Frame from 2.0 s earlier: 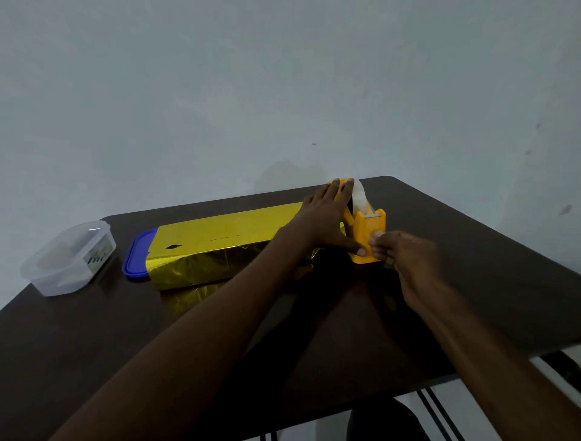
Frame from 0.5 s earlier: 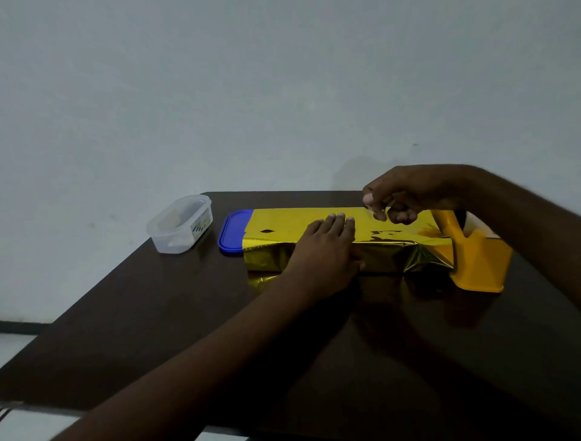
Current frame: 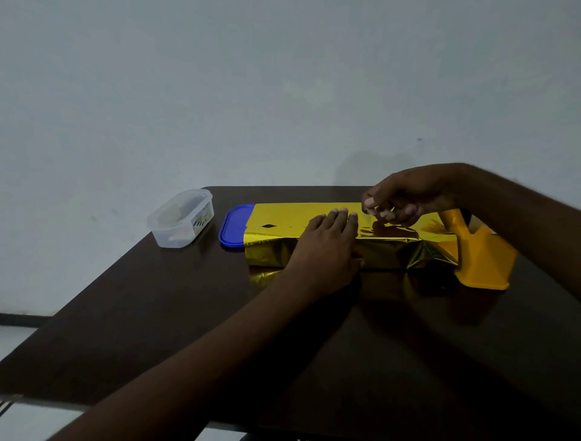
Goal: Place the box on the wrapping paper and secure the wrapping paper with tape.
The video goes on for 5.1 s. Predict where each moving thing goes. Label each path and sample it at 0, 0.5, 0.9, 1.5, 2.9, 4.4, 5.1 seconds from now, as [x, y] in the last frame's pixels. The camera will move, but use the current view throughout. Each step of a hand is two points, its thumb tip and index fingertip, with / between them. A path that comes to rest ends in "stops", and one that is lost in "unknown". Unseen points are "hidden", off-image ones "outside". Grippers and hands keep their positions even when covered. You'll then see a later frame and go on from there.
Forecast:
piece of clear tape: [370, 212] [369, 213] [374, 222] [373, 227] hidden hidden hidden
left hand: [364, 255]/[356, 207] [363, 256]/[356, 208] [363, 257]/[356, 207] [363, 258]/[356, 208] [358, 255]/[356, 209] [479, 271]/[476, 183] [473, 271]/[474, 183]
right hand: [368, 206]/[375, 213] [366, 206]/[372, 214] [371, 213]/[380, 223] [370, 224]/[392, 222] [376, 241]/[367, 213] [507, 207]/[510, 214] [497, 248]/[496, 259]

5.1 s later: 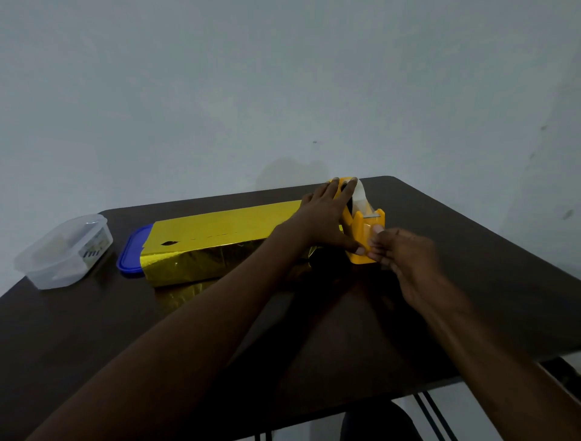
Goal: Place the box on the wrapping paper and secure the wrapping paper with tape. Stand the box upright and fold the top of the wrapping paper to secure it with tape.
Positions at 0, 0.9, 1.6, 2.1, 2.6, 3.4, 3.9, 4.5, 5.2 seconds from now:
box wrapped in gold foil paper: [231, 242] [231, 242] [231, 242] [231, 242] [231, 242] [231, 242] [231, 242] [231, 242] [239, 234]
piece of clear tape: [374, 225] [303, 215] [250, 216] [201, 222] [207, 232] [217, 238] hidden hidden hidden
left hand: [361, 250]/[352, 177] [280, 247]/[263, 220] [216, 263]/[197, 219] [211, 261]/[194, 220] [212, 260]/[195, 220] [210, 262]/[195, 220] [211, 262]/[195, 221] [211, 264]/[196, 222] [253, 206]/[243, 208]
right hand: [373, 228]/[373, 238] [305, 205]/[306, 218] [249, 205]/[259, 218] [194, 215]/[209, 222] [204, 224]/[217, 228] [208, 236]/[244, 223] [210, 270]/[202, 228] [212, 267]/[207, 219] [261, 236]/[269, 258]

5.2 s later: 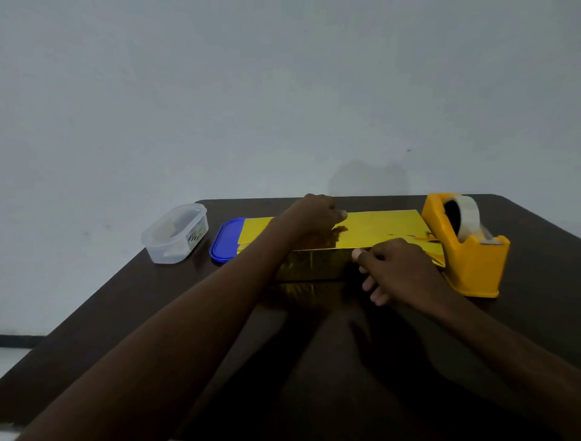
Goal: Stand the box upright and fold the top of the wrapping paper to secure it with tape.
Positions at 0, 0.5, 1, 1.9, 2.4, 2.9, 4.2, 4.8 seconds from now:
box wrapped in gold foil paper: [338, 244] [338, 229] [348, 113] [355, 162] [354, 150] [356, 147] [347, 172] [347, 172]
left hand: [344, 214]/[331, 214] [325, 196]/[314, 208] [318, 159]/[306, 122] [393, 118]/[360, 122] [380, 128]/[362, 125] [360, 109]/[368, 100] [266, 115]/[271, 118] [316, 144]/[316, 141]
right hand: [355, 248]/[360, 271] [355, 201]/[375, 206] [364, 140]/[370, 106] [371, 187]/[361, 164] stops

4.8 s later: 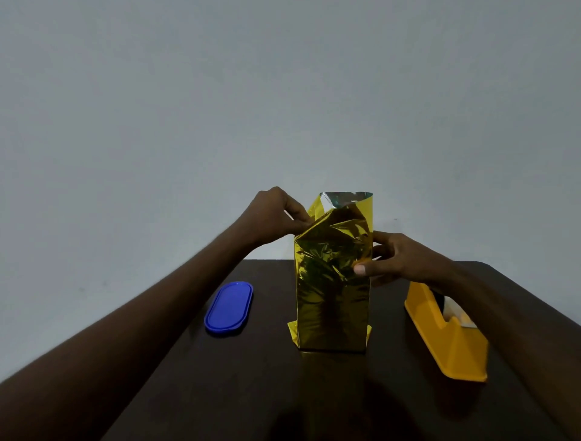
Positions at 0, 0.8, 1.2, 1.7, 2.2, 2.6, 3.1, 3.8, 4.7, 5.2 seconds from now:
box wrapped in gold foil paper: [333, 277] [333, 283] [331, 285] [330, 286] [334, 285] [333, 285] [333, 285] [334, 285] [351, 285] [352, 286]
left hand: [310, 227]/[310, 224] [319, 229]/[324, 224] [324, 234]/[324, 225] [329, 232]/[327, 224] [327, 235]/[326, 225] [330, 236]/[329, 227] [313, 225]/[316, 218] [327, 234]/[331, 222] [347, 234]/[348, 222] [347, 236]/[347, 223]
right hand: [358, 270]/[350, 242] [346, 241]/[360, 182] [341, 248]/[340, 236] [340, 261]/[344, 254] [332, 211]/[352, 224] [321, 226]/[339, 235] [323, 226]/[337, 238] [343, 216]/[342, 232] [457, 314]/[469, 304] [470, 308]/[474, 318]

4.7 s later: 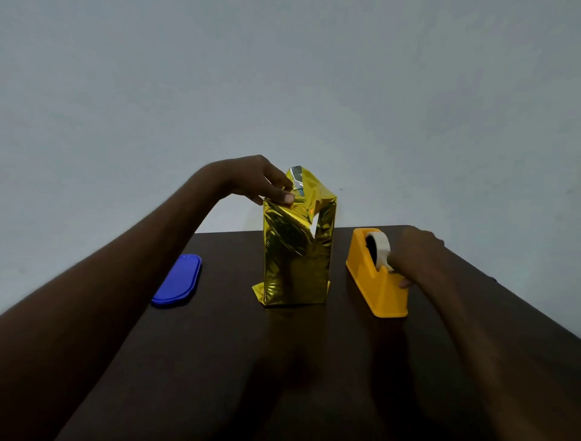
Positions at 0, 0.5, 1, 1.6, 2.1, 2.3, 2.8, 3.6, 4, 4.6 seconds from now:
piece of clear tape: hidden hidden [401, 279] [379, 266] [291, 172] [291, 181] [296, 191] hidden hidden hidden
right hand: [388, 264]/[398, 256] [398, 259]/[401, 266] [404, 279]/[402, 285] [378, 269]/[374, 271] [290, 162]/[290, 166] [290, 175]/[293, 182] [294, 185]/[305, 191] [293, 194]/[309, 200] [286, 188]/[307, 196] [299, 192]/[311, 202]

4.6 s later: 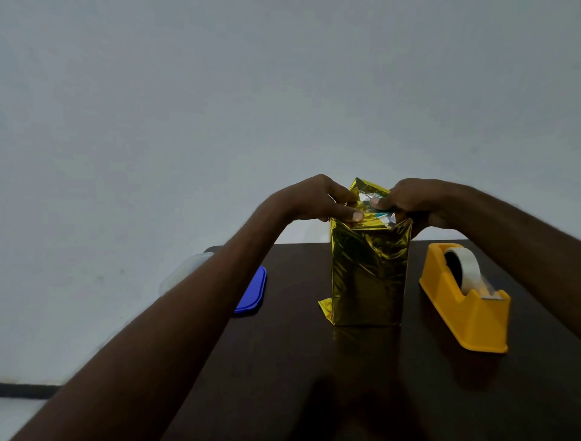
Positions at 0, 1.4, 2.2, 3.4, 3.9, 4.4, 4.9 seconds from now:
left hand: [360, 212]/[358, 202] [358, 192]/[353, 178] [314, 195]/[315, 196] [353, 178]/[333, 178] [370, 153]/[354, 163] [353, 192]/[353, 180] [304, 200]/[302, 201]
right hand: [368, 205]/[381, 216] [387, 220]/[380, 211] [387, 182]/[378, 203] [390, 191]/[384, 212] [393, 190]/[382, 209] [387, 184]/[382, 208] [381, 184]/[387, 210]

